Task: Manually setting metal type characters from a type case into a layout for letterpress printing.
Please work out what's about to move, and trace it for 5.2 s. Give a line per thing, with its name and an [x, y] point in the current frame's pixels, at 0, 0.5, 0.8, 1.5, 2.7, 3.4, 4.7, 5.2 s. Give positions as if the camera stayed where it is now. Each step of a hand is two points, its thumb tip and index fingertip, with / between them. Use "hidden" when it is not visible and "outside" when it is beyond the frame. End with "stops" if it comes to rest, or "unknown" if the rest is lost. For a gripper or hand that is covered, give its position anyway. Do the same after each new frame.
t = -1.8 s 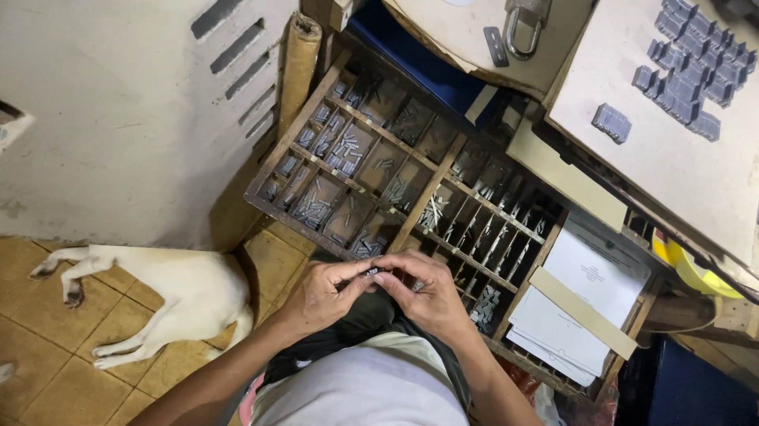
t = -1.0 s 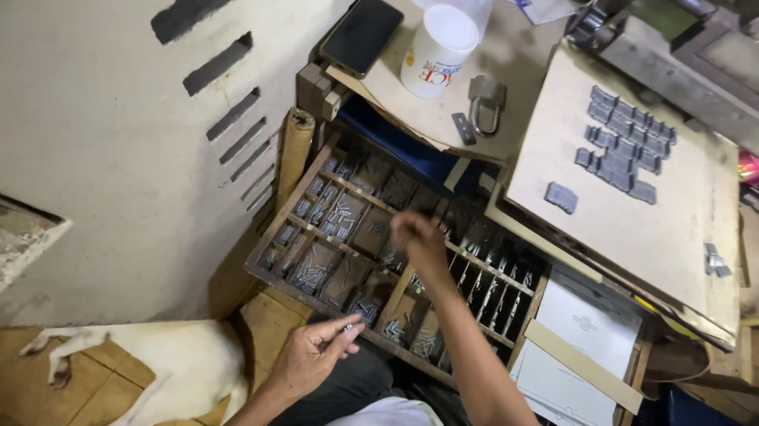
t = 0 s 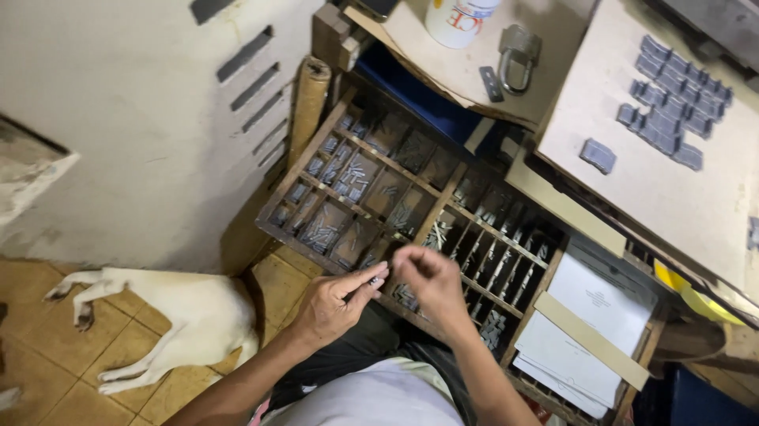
small bunch of metal type: [376, 282] [369, 280] [370, 284] [357, 290] hidden hidden hidden hidden
short block of gray metal type: [598, 155] [598, 155] [598, 155] [598, 155] [598, 155] [596, 153] [443, 308] [404, 303]
left hand: [377, 285]/[386, 264] [370, 286]/[377, 263] [371, 288]/[380, 266] [352, 298]/[364, 279] [367, 138]/[362, 121] [362, 163]/[359, 133] [440, 314]/[451, 293] [404, 313]/[409, 300]
right hand: [393, 266]/[389, 262] [381, 276]/[379, 260] [377, 288]/[374, 279] [346, 240]/[342, 237] [448, 290]/[441, 280] [573, 149]/[596, 155] [451, 317]/[451, 299] [442, 319]/[437, 318]

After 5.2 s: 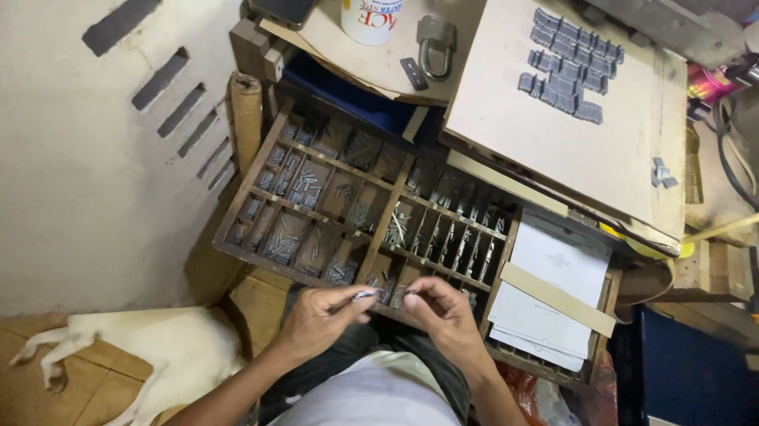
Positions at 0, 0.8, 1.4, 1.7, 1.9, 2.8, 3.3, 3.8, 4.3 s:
short block of gray metal type: [366, 295] [337, 324] [355, 310] [379, 310] [380, 314] [372, 308] [374, 318] [363, 310] [329, 298]
left hand: [369, 304]/[373, 292] [344, 331]/[353, 328] [358, 317]/[366, 305] [375, 316]/[386, 296] [380, 323]/[385, 299] [376, 313]/[383, 299] [380, 324]/[383, 305] [370, 317]/[374, 297] [334, 294]/[344, 287]
right hand: [405, 303]/[401, 303] [433, 279]/[451, 256] [477, 269]/[485, 259] [407, 314]/[400, 301] [389, 320]/[387, 304] [468, 255]/[471, 252] [381, 323]/[377, 307] [373, 306]/[368, 305] [337, 152]/[339, 151]

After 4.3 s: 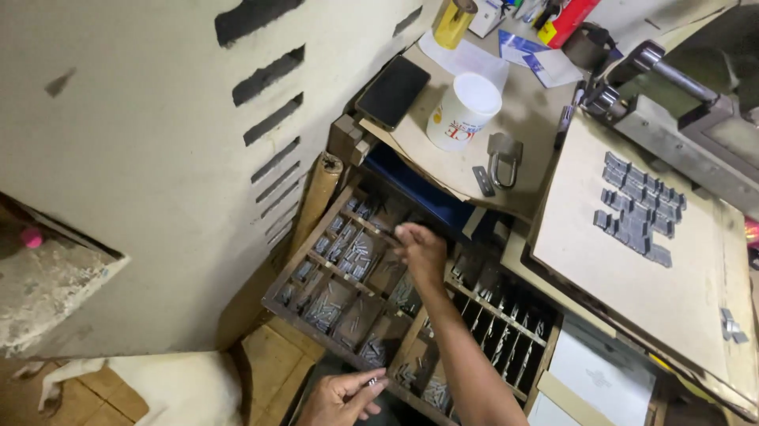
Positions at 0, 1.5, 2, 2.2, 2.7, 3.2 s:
short block of gray metal type: [372, 381] [382, 391] [382, 394] [379, 392] [376, 383] hidden
left hand: [379, 378]/[385, 370] [381, 400]/[387, 380] [387, 400]/[393, 379] [383, 398]/[390, 374] [381, 389]/[387, 367] [348, 408]/[351, 380]
right hand: [398, 232]/[399, 231] [414, 394]/[409, 393] [406, 331]/[403, 325] [332, 315]/[327, 316] [391, 380]/[382, 364] [370, 373]/[366, 370]

